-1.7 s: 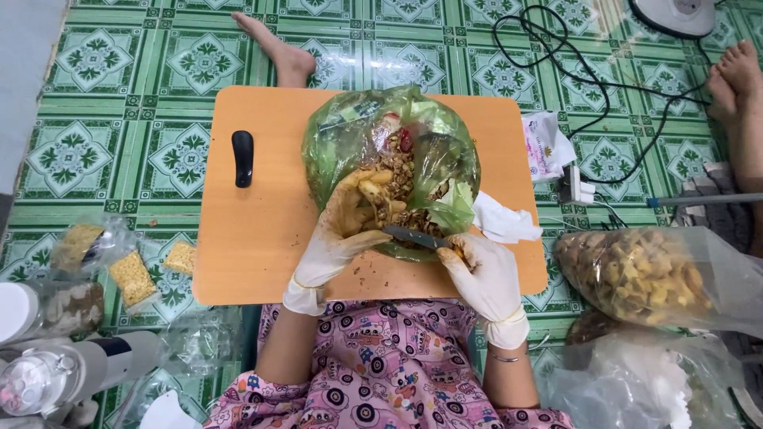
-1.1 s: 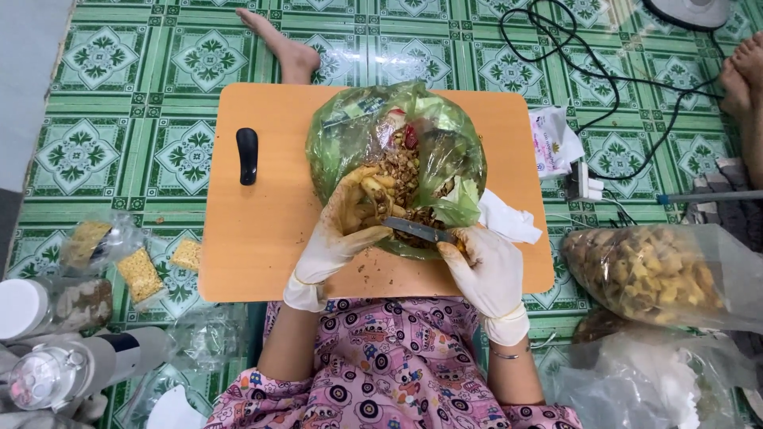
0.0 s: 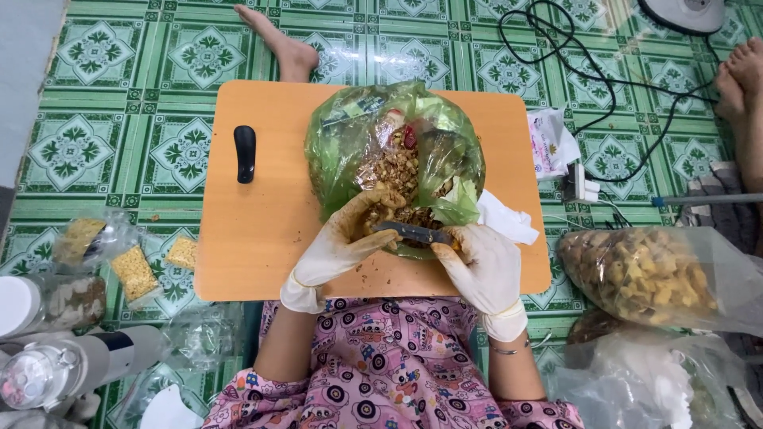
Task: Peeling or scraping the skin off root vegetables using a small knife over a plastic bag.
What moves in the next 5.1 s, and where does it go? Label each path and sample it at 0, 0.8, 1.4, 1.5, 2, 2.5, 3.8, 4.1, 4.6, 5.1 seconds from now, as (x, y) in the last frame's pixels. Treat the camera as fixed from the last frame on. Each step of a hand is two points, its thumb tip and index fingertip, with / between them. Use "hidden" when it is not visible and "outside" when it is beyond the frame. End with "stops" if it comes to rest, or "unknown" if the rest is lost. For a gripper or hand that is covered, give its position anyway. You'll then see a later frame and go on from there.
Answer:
small knife with orange handle: (426, 235) (422, 229) (420, 218) (423, 221) (423, 225) (429, 212) (428, 223) (426, 228) (416, 224) (415, 224)
left hand: (393, 241)/(393, 201) (395, 232)/(396, 189) (396, 218)/(395, 188) (396, 220)/(394, 185) (396, 229)/(400, 193) (399, 223)/(395, 184) (404, 221)/(397, 192) (417, 238)/(401, 195) (423, 232)/(397, 183) (417, 231)/(402, 182)
right hand: (435, 245)/(445, 240) (432, 239)/(451, 246) (426, 231)/(447, 244) (431, 235)/(450, 244) (429, 236)/(447, 240) (436, 227)/(446, 239) (441, 238)/(447, 247) (439, 238)/(433, 261) (432, 236)/(428, 254) (430, 241)/(426, 245)

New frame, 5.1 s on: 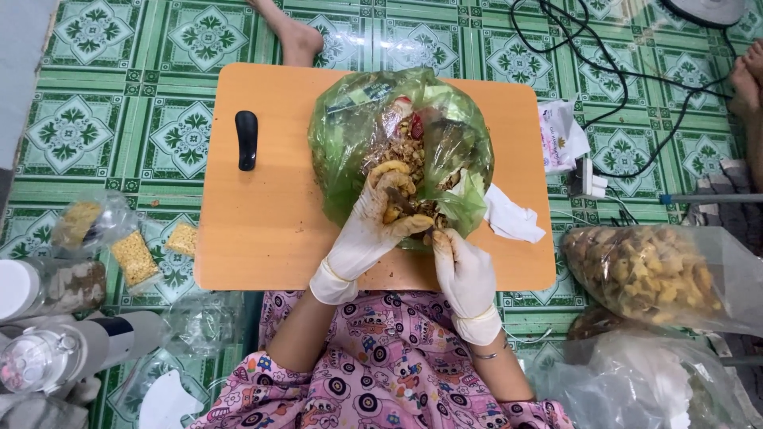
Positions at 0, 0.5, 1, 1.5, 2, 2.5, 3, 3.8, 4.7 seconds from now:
small knife with orange handle: (423, 218) (420, 218) (419, 211) (426, 210) (445, 192) (441, 188) (417, 207) (422, 206) (414, 218)
knobby ginger root: (395, 201) (396, 199) (395, 193) (394, 191) (394, 186) (389, 181) (390, 180) (391, 191) (405, 201)
left hand: (426, 226)/(412, 174) (425, 227)/(412, 170) (428, 240)/(400, 150) (431, 220)/(401, 158) (401, 201)/(398, 163) (401, 202)/(400, 161) (396, 199)/(392, 158) (430, 235)/(410, 155) (422, 238)/(420, 173)
right hand: (439, 236)/(434, 240) (432, 237)/(430, 240) (438, 229)/(440, 241) (440, 223)/(435, 224) (410, 211)/(412, 208) (405, 212)/(403, 205) (389, 221)/(392, 202) (443, 224)/(437, 224) (433, 232)/(434, 229)

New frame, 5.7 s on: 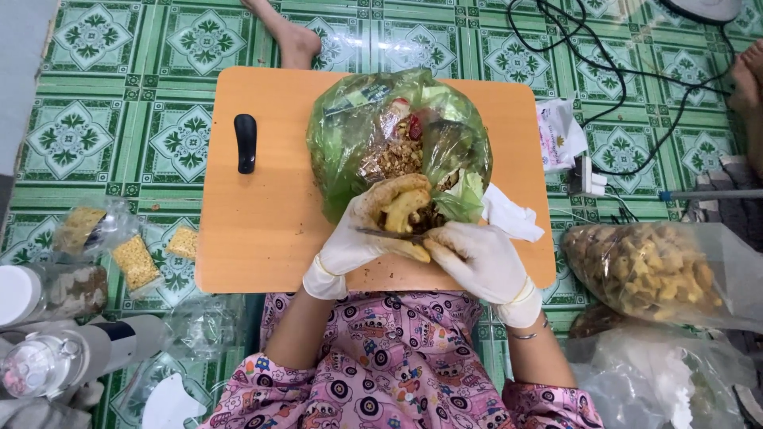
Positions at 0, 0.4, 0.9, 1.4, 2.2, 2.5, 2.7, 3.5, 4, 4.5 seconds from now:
small knife with orange handle: (403, 236) (407, 234) (444, 197) (401, 192) (452, 204) (442, 214) (433, 226) (449, 229) (425, 221) (433, 230)
knobby ginger root: (403, 207) (401, 204) (377, 176) (371, 198) (389, 195) (393, 200) (396, 199) (372, 180) (378, 184) (379, 186)
left hand: (422, 261)/(420, 182) (423, 257)/(414, 177) (408, 225)/(387, 149) (378, 221)/(380, 174) (371, 171)/(404, 161) (355, 171)/(410, 174) (414, 213)/(414, 169) (394, 196)/(363, 144) (413, 226)/(380, 155) (414, 227)/(380, 153)
right hand: (433, 241)/(433, 251) (429, 241)/(431, 248) (451, 222)/(446, 216) (411, 222)/(405, 196) (464, 237)/(450, 228) (449, 239)/(438, 227) (442, 242)/(435, 223) (460, 242)/(454, 220) (439, 241)/(443, 220) (451, 248)/(457, 223)

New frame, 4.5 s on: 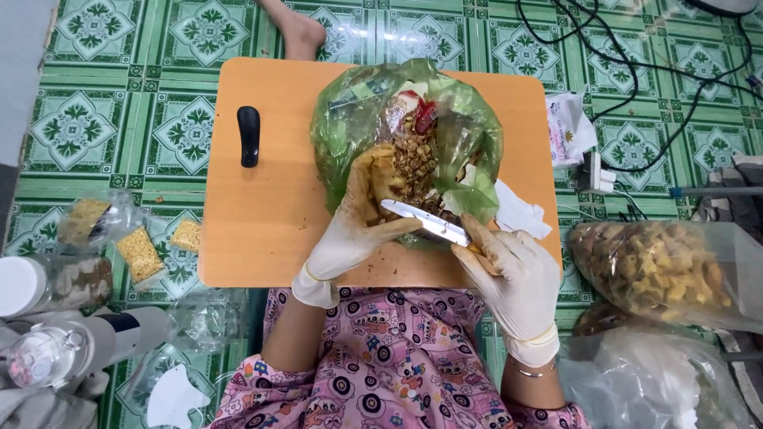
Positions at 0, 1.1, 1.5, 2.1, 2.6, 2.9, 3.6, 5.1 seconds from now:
small knife with orange handle: (440, 228) (443, 235) (442, 234) (439, 235) (441, 228) (438, 218) (446, 219) (446, 207)
left hand: (421, 225)/(387, 148) (417, 242)/(397, 156) (416, 239)/(399, 156) (414, 247)/(402, 165) (415, 244)/(406, 175) (413, 219)/(401, 150) (419, 210)/(414, 155) (425, 222)/(394, 132)
right hand: (458, 247)/(465, 221) (464, 254)/(467, 232) (463, 249)/(467, 230) (461, 251)/(463, 235) (462, 244)/(464, 223) (459, 233)/(461, 218) (466, 234)/(466, 224) (463, 223)/(461, 207)

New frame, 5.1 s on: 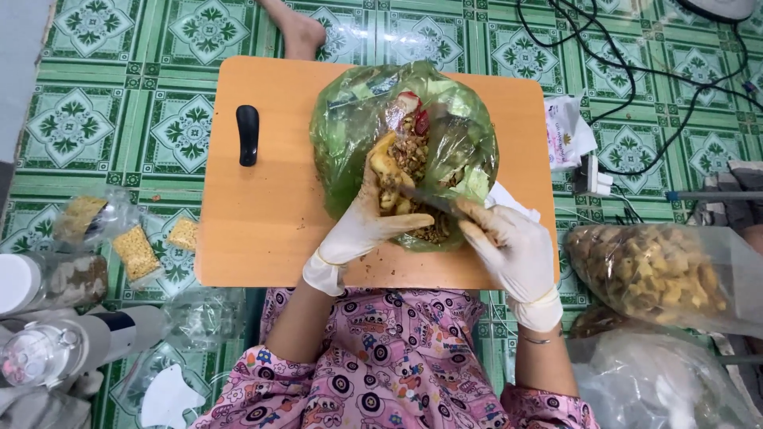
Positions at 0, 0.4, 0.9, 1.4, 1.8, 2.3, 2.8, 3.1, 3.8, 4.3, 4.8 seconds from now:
small knife with orange handle: (446, 207) (437, 219) (440, 216) (444, 215) (446, 212) (449, 213) (461, 210) (460, 215) (462, 215) (466, 224) (468, 226)
knobby ginger root: (390, 178) (392, 176) (397, 179) (397, 182) (397, 185) (403, 187) (402, 189) (402, 190) (408, 193) (412, 203) (411, 211)
left hand: (425, 222)/(395, 132) (419, 221)/(412, 172) (413, 220)/(394, 160) (423, 221)/(410, 166) (419, 214)/(414, 180) (424, 219)/(427, 193) (430, 233)/(426, 186) (426, 221)/(430, 193) (432, 218)/(428, 154) (421, 217)/(442, 182) (416, 234)/(433, 196)
right hand: (463, 223)/(461, 207) (451, 235)/(447, 220) (457, 232)/(462, 217) (467, 228)/(468, 211) (473, 223)/(467, 200) (479, 216)/(469, 198) (479, 223)/(483, 206) (481, 226)/(483, 211) (477, 232)/(480, 213) (479, 236)/(481, 220) (478, 235)/(488, 221)

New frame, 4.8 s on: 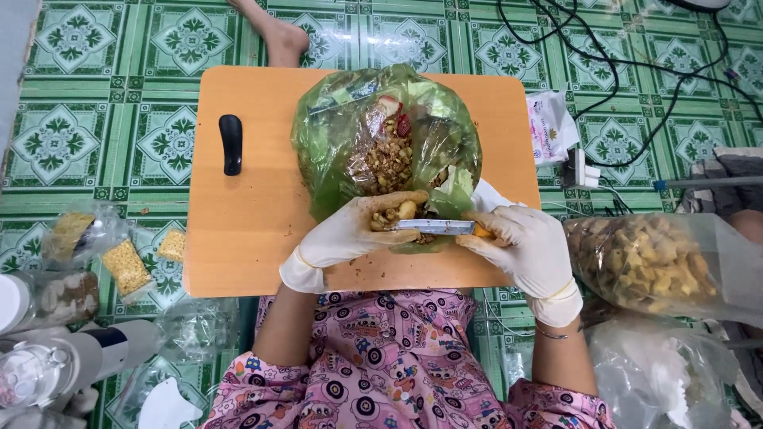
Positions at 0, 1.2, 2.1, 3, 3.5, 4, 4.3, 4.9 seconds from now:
small knife with orange handle: (452, 228) (454, 187) (430, 196) (427, 236) (435, 218) (429, 233) (423, 234) (419, 236)
knobby ginger root: (396, 214) (388, 200) (379, 192) (373, 180) (371, 175) (368, 188) (373, 192) (375, 197)
left hand: (401, 237)/(417, 199) (413, 233)/(410, 171) (388, 221)/(391, 167) (387, 208)/(381, 151) (384, 197)/(378, 146) (402, 235)/(376, 151) (391, 239)/(381, 165) (396, 244)/(390, 168)
right hand: (462, 236)/(472, 221) (462, 211)/(473, 196) (426, 207)/(410, 209) (444, 255)/(449, 280) (453, 241)/(457, 275) (443, 252)/(446, 255) (442, 258)/(447, 243) (440, 259)/(443, 243)

